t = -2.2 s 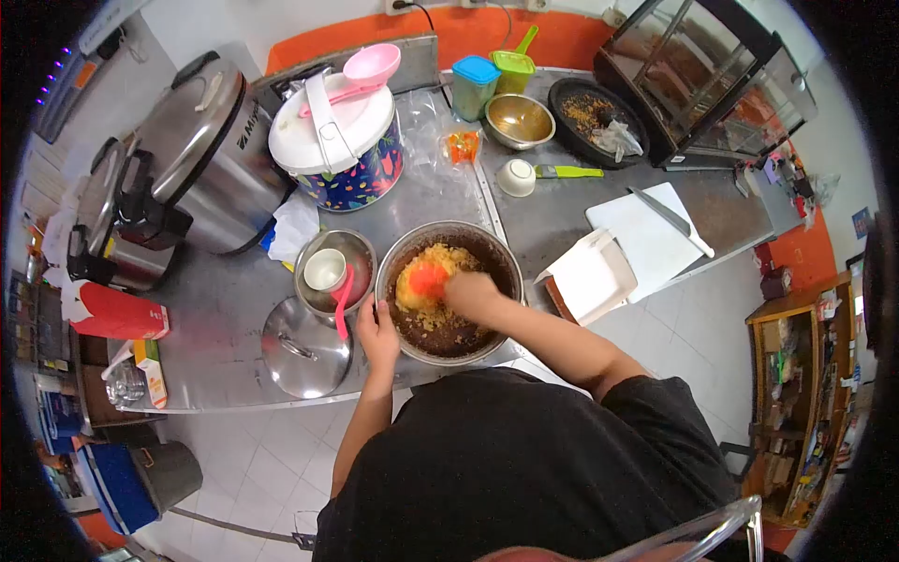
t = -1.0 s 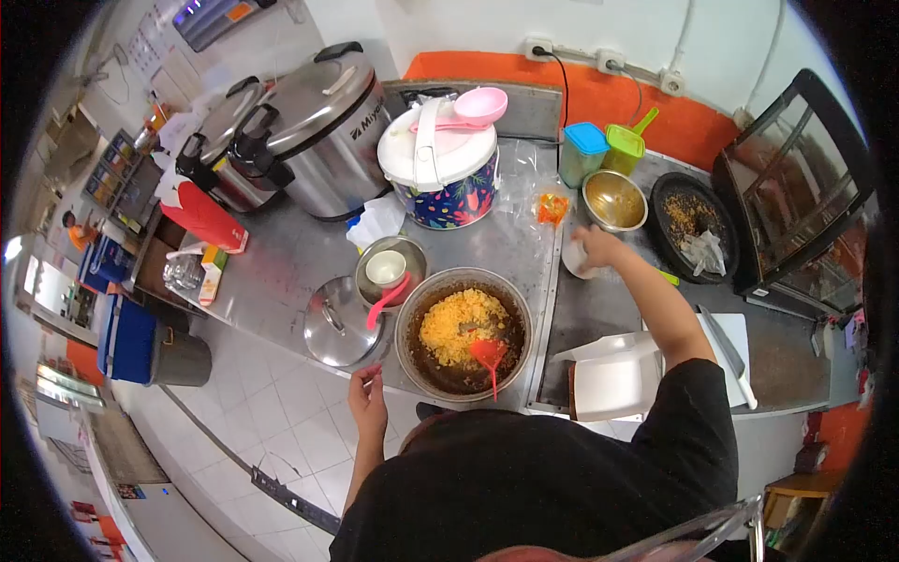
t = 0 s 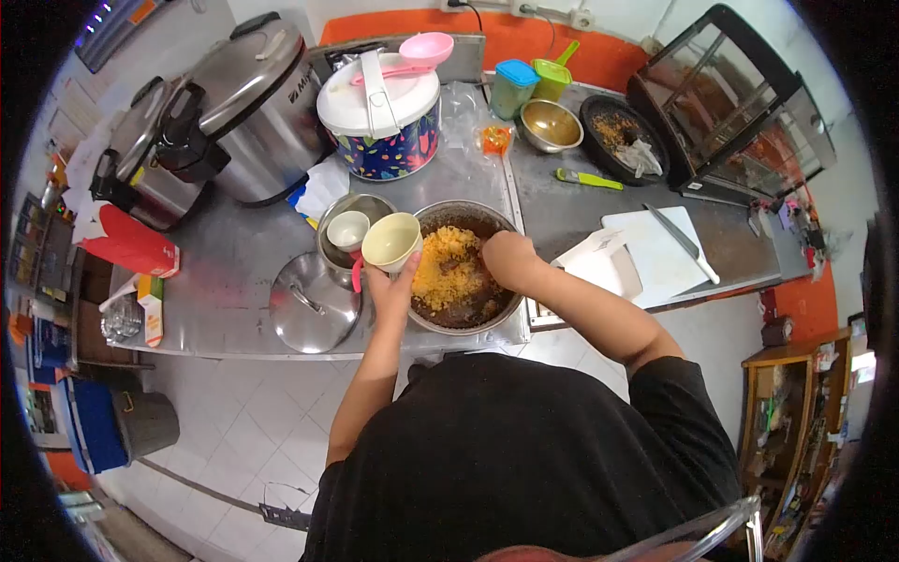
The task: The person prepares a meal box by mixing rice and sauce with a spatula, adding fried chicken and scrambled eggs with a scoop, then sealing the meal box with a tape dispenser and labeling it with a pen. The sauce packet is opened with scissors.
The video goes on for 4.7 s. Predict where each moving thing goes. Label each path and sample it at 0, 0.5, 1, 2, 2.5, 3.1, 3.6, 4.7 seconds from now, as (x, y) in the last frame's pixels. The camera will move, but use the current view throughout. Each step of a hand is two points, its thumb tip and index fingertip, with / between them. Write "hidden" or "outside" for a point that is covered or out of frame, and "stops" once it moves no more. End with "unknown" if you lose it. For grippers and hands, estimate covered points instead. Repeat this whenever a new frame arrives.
red rice spatula: (472, 289) (463, 293) (501, 243) (465, 285) (441, 296) (480, 239) (467, 264) (476, 234)
small cream bowl: (392, 242) (394, 239) (458, 246) (407, 235) (403, 236) (460, 253) (460, 255) (408, 233)
left hand: (416, 255)/(385, 237) (424, 252)/(383, 235) (461, 278)/(438, 221) (433, 251)/(384, 225) (433, 251)/(381, 227) (476, 278)/(447, 230) (468, 282)/(448, 231) (436, 250)/(385, 224)
right hand: (493, 261)/(494, 261) (475, 297)/(489, 295) (525, 258)/(527, 259) (492, 297)/(495, 296) (470, 312)/(475, 314) (521, 270)/(516, 251) (509, 283)/(503, 281) (498, 254)/(500, 255)

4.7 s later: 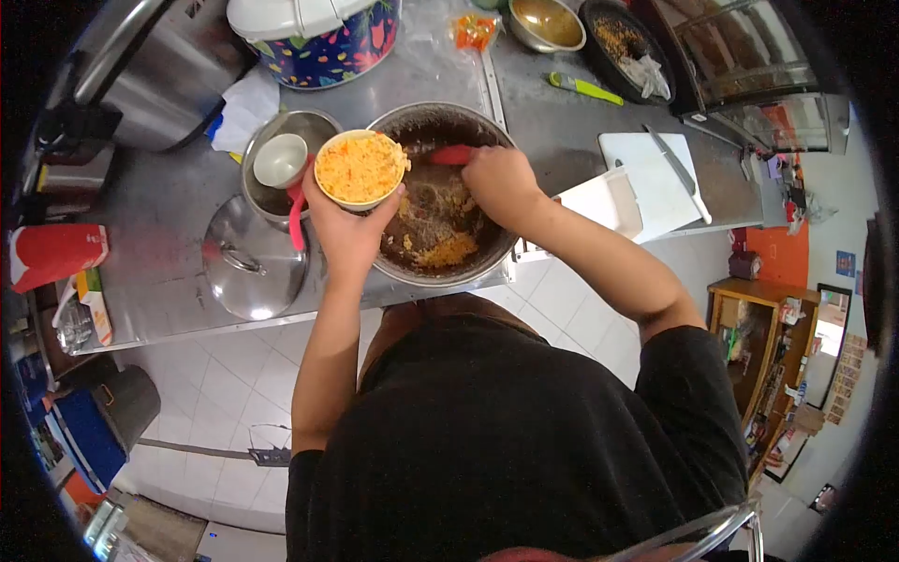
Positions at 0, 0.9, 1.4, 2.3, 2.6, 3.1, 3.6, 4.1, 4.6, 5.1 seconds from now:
red rice spatula: (452, 156) (483, 224) (441, 193) (416, 164) (410, 158) (432, 226) (425, 176) (460, 204) (425, 236) (489, 219)
small cream bowl: (358, 170) (377, 175) (426, 191) (354, 171) (347, 174) (355, 177) (356, 175) (360, 177) (365, 181) (376, 179)
left hand: (400, 191)/(324, 158) (408, 201)/(338, 155) (452, 224)/(402, 163) (396, 189)/(333, 157) (389, 193)/(331, 162) (398, 198)/(329, 164) (402, 198)/(330, 161) (404, 199)/(330, 161) (409, 201)/(326, 165) (414, 210)/(342, 157)
right hand: (483, 185)/(485, 186) (521, 246)/(511, 240) (502, 250)/(488, 204) (453, 198)/(456, 196) (447, 197)/(446, 198) (457, 248)/(460, 247) (461, 217)/(461, 219) (480, 225)/(481, 227) (453, 238)/(455, 239) (531, 239)/(526, 233)

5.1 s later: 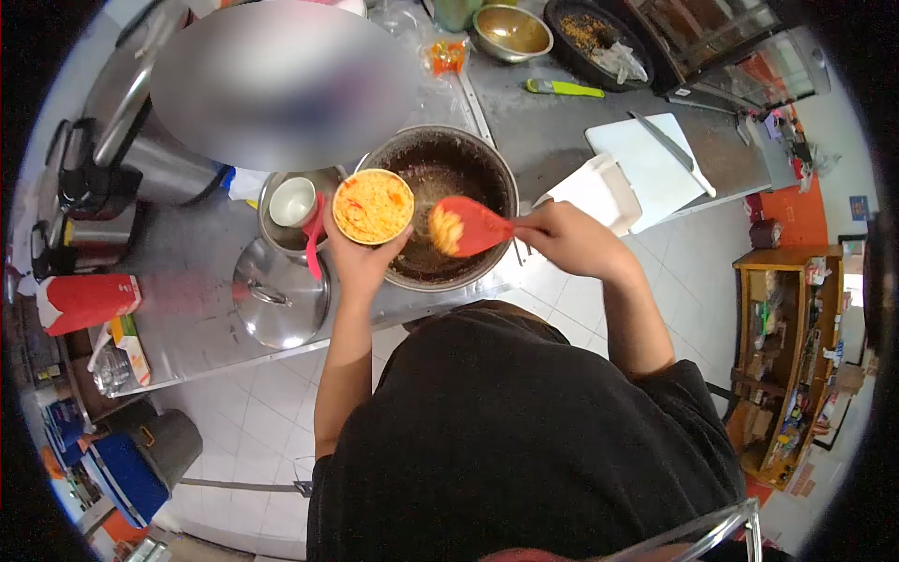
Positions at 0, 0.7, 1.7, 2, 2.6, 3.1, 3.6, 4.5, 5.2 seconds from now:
large metal pot: (437, 208) (437, 208) (437, 208) (437, 208) (437, 208) (437, 208) (428, 207) (427, 148) (427, 148)
red rice spatula: (475, 226) (442, 196) (460, 187) (460, 182) (462, 172) stops
small cream bowl: (372, 207) (403, 197) (366, 185) (462, 193) (552, 217) (484, 214) (424, 225) (441, 168) (441, 168)
left hand: (409, 229)/(341, 192) (451, 233)/(400, 173) (422, 213)/(364, 172) (526, 242)/(483, 175) (452, 238)/(437, 204) (357, 271)/(339, 261) (365, 264)/(374, 253) (297, 248)/(285, 248) (250, 289)/(242, 289)
right hand: (514, 238)/(511, 233) (502, 238)/(494, 232) (493, 213)/(493, 215) (559, 206)/(521, 181) (573, 231)/(582, 200) (562, 228)/(564, 164) (461, 242)/(453, 195) (552, 303)/(545, 300) (547, 345)/(548, 341)

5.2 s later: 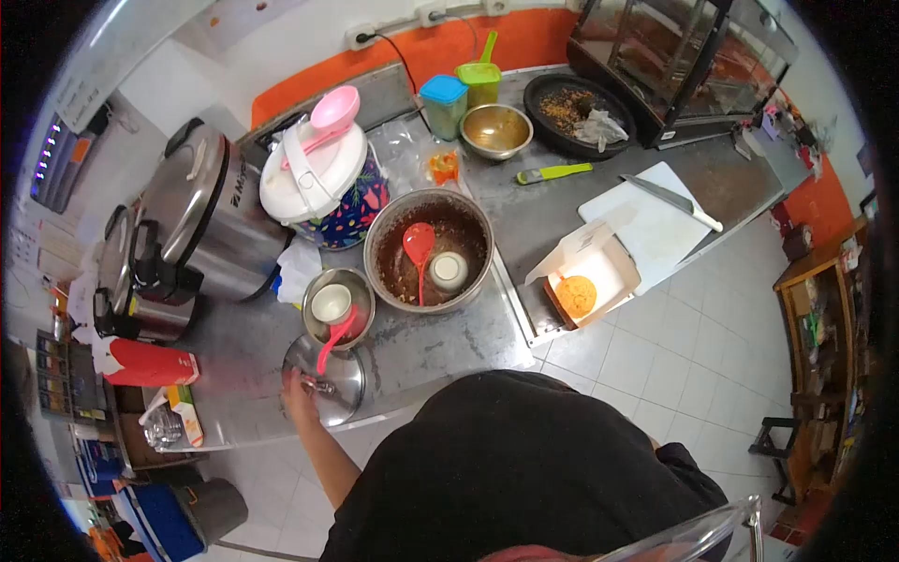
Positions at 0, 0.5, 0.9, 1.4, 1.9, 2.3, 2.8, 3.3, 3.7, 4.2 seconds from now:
steel pot lid: (323, 379) (322, 287) (435, 243) stops
white paper meal box: (586, 278) (586, 278) (586, 278) (586, 278) (586, 278) (586, 278) (586, 278) (556, 277) (644, 213) (718, 182)
left hand: (297, 375)/(291, 374) (330, 281)/(289, 277) (437, 224)/(403, 205) (516, 280)/(505, 259) (661, 316)/(664, 299) (729, 270)/(733, 261) (754, 251)/(755, 243) (545, 308)/(536, 316) (644, 238)/(640, 251) (717, 189)/(712, 192)
right hand: (581, 417)/(583, 413) (584, 397)/(586, 407) (637, 180)/(626, 176) (610, 128)/(608, 122) (664, 306)/(652, 299) (733, 221)/(710, 216) (773, 165)/(743, 149) (780, 192)/(759, 183) (783, 175)/(772, 173) (779, 101)/(773, 100)

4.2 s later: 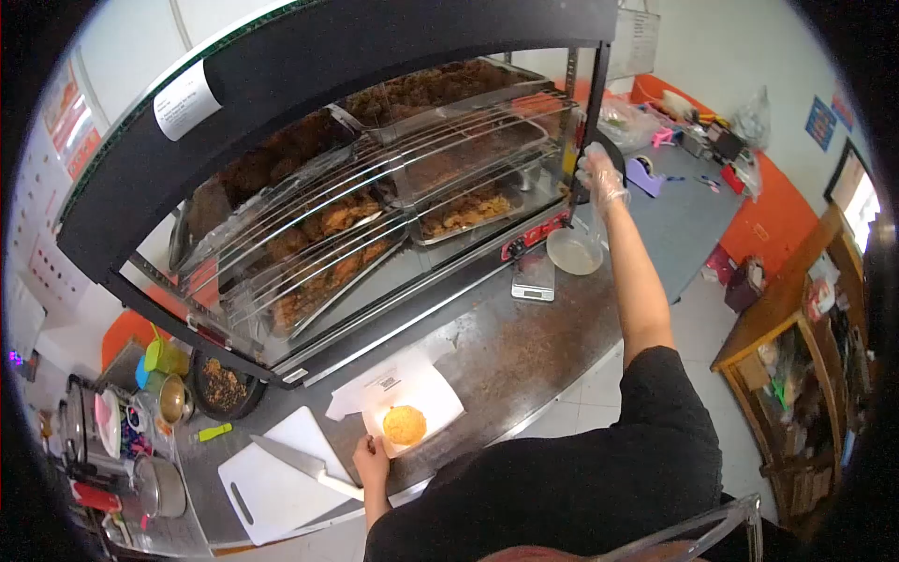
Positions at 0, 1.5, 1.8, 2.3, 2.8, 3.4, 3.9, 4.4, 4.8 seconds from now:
fried chicken wing: hidden hidden hidden hidden (499, 175) (421, 389) (404, 393) (393, 397) (408, 378)
left hand: (373, 438)/(370, 440) (331, 443)/(326, 440) (331, 443)/(325, 441) (332, 443)/(330, 444) (340, 461)/(338, 459) (362, 496)/(361, 494) (359, 484)/(356, 481) (357, 476)/(354, 473) (359, 486)/(356, 483)
right hand: (590, 151)/(590, 151) (486, 86)/(491, 77) (494, 83)/(494, 76) (496, 46)/(496, 38) (500, 185)/(498, 177) (422, 385)/(425, 376) (426, 376)/(426, 374) (398, 396)/(397, 394) (407, 383)/(410, 376)

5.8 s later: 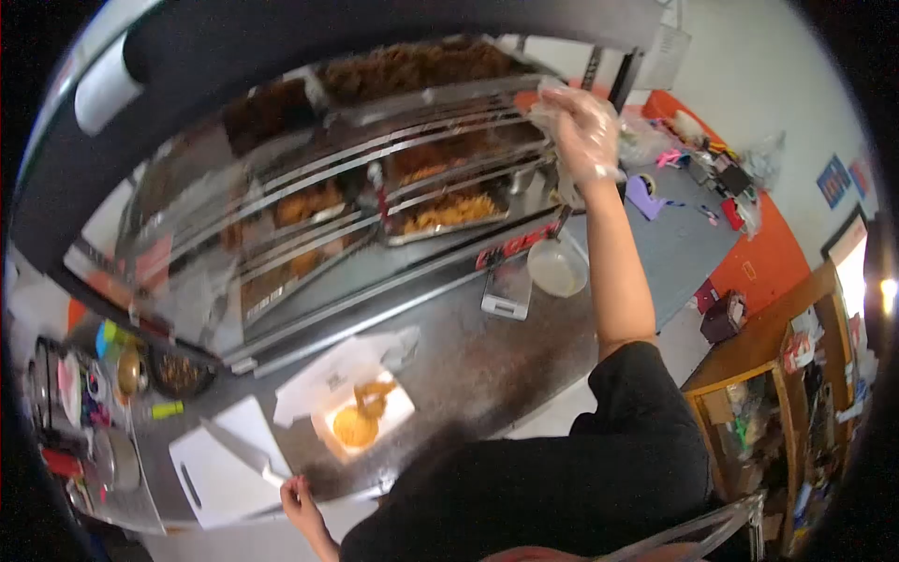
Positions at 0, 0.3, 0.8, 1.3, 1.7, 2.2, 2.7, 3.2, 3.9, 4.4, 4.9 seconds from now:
fried chicken piece: hidden hidden hidden (527, 67) (475, 176) (378, 397) (383, 412) (379, 395) (360, 394) (366, 395) (413, 413)
left hand: (299, 482)/(299, 482) (278, 459)/(275, 456) (278, 450)/(273, 446) (272, 441)/(271, 439) (278, 460)/(279, 459) (286, 493)/(284, 488) (295, 515)/(292, 511) (291, 511)/(289, 507) (340, 468)/(336, 460) (325, 459)/(325, 449) (295, 451)/(295, 442)
right hand: (555, 113)/(541, 97) (508, 58)/(510, 49) (516, 43)/(511, 35) (537, 37)/(526, 31) (515, 68)/(516, 62) (375, 395)/(371, 391) (378, 405)/(379, 401) (379, 412)/(366, 394) (369, 412)/(376, 400) (367, 412)/(372, 399) (417, 422)/(424, 408)

